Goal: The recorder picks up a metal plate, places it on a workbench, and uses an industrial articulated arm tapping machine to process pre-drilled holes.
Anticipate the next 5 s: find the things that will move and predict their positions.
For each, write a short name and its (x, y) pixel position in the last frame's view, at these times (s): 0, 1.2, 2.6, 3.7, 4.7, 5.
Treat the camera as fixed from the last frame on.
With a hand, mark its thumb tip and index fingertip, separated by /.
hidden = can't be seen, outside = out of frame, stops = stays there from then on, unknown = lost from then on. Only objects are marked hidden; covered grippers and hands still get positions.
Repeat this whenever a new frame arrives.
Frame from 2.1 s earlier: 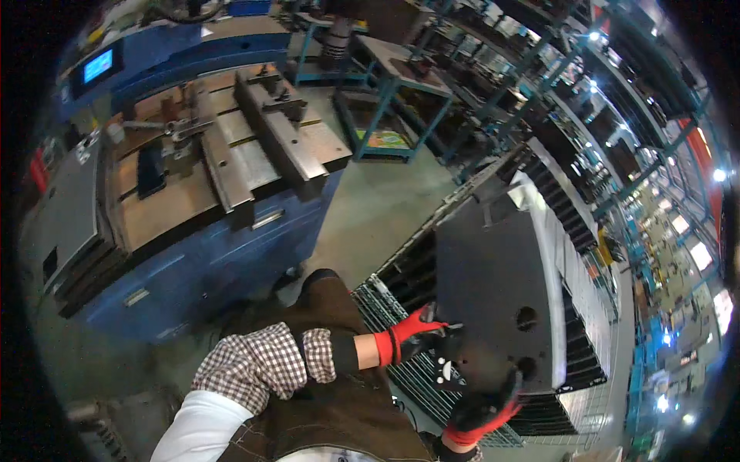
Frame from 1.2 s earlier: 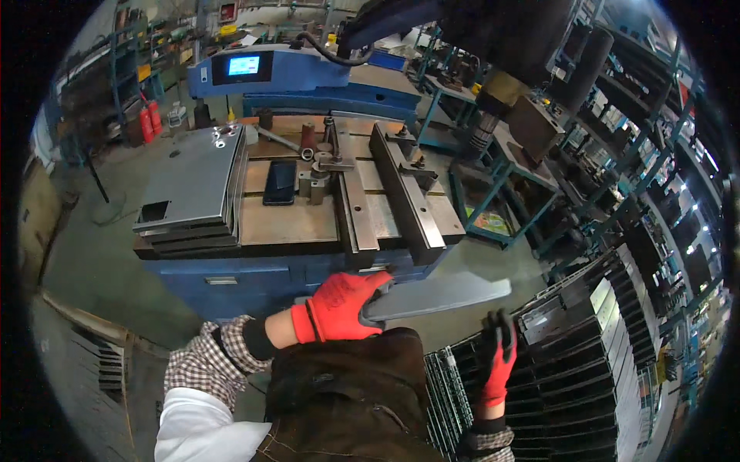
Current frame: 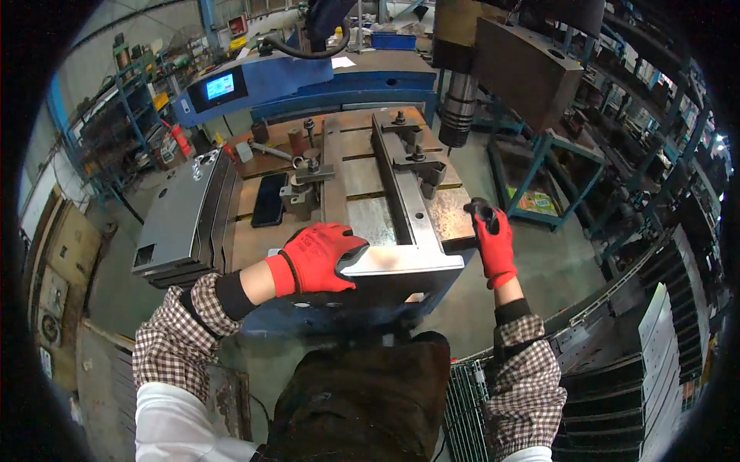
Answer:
silver sheet-metal panel with holes: (376, 277) (364, 281) (358, 282) stops
articulated tapping machine arm and head: (468, 29) outside (480, 84) (465, 87) (463, 96) (457, 100)
left hand: (345, 288)/(362, 243) (389, 285)/(398, 249) (388, 283)/(390, 245) stops

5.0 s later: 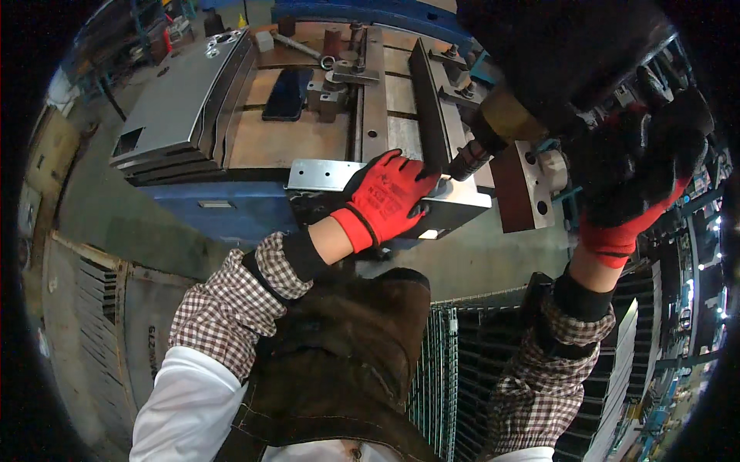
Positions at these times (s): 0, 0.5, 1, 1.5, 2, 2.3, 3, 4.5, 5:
right hand: (652, 132)/(654, 103) (670, 144)/(668, 101) (667, 145)/(670, 110) (614, 123)/(654, 100) (650, 158)/(671, 136) (574, 173)/(569, 155) (479, 188)/(480, 175) (621, 184)/(628, 168) (644, 162)/(656, 124)

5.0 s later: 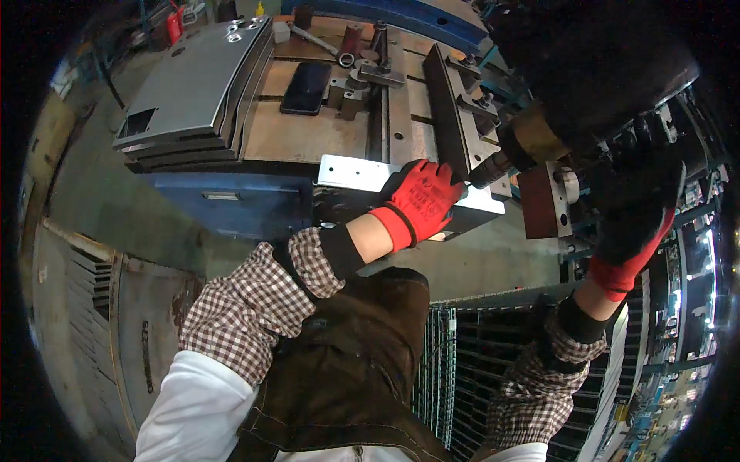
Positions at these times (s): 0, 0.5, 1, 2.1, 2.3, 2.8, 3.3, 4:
articulated tapping machine arm and head: (584, 83) (585, 82) (585, 81) (557, 10) outside (492, 7) (472, 14) (460, 28)
right hand: (649, 185)/(661, 152) (631, 175)/(650, 147) (627, 173)/(654, 150) unknown

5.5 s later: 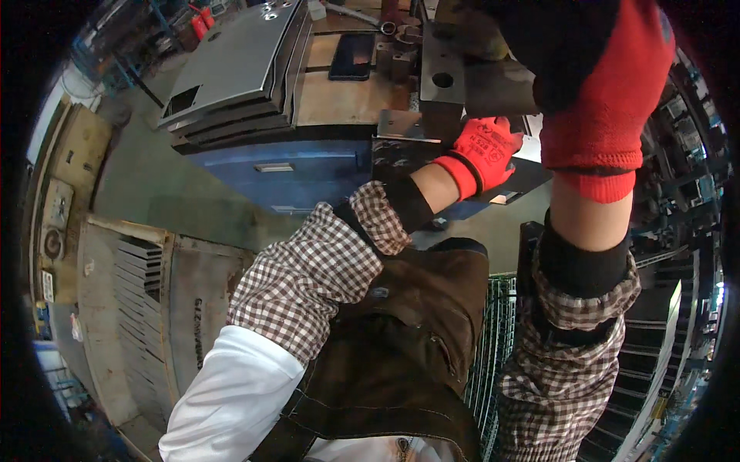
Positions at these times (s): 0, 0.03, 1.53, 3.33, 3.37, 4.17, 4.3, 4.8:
silver sheet-metal panel with holes: (451, 152) (453, 152) (438, 153) (458, 159) (459, 158) (462, 158) (460, 157) (468, 158)
articulated tapping machine arm and head: (503, 23) (507, 23) (461, 41) (519, 16) (518, 12) (505, 4) (499, 2) outside

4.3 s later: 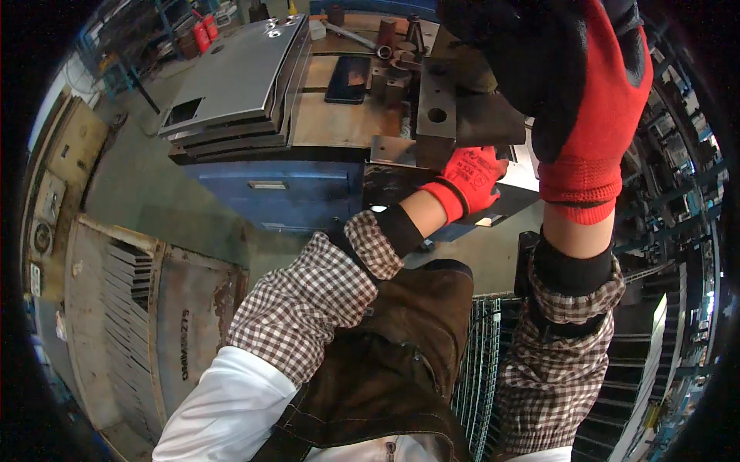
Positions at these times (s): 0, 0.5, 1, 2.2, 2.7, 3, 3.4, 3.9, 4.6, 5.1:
silver sheet-metal panel with holes: (445, 181) (453, 182) (446, 187) (459, 190) (451, 184) (436, 174) (455, 184) stops
articulated tapping machine arm and head: (488, 40) (497, 34) (499, 1) outside outside outside outside outside outside (496, 19)
left hand: (494, 194)/(493, 169) (498, 196)/(491, 161) (489, 192)/(500, 157) (400, 221)/(417, 216) (427, 232)/(439, 219) (503, 216)/(522, 151) (493, 196)/(501, 154) (495, 194)/(497, 162) (492, 194)/(495, 160) (496, 193)/(487, 176)

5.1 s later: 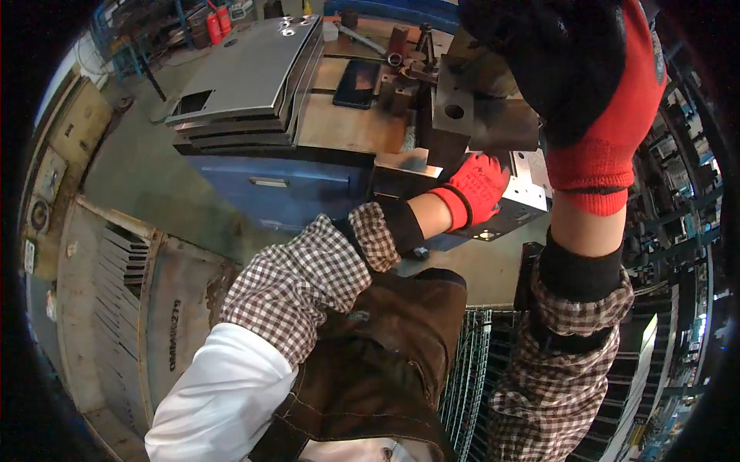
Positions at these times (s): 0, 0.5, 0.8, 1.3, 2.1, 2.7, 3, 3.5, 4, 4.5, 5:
articulated tapping machine arm and head: (509, 40) (505, 49) (501, 46) (502, 45) (514, 77) (504, 71) (499, 72) (498, 69) (501, 71) (499, 79) (499, 79)
left hand: (494, 207)/(486, 189) (491, 207)/(492, 179) (494, 210)/(484, 192) (492, 206)/(491, 178) (489, 206)/(491, 174) (488, 206)/(485, 176) (490, 205)/(489, 176) (489, 206)/(488, 176) (491, 207)/(489, 179) (493, 210)/(499, 181) (492, 200)/(497, 170)

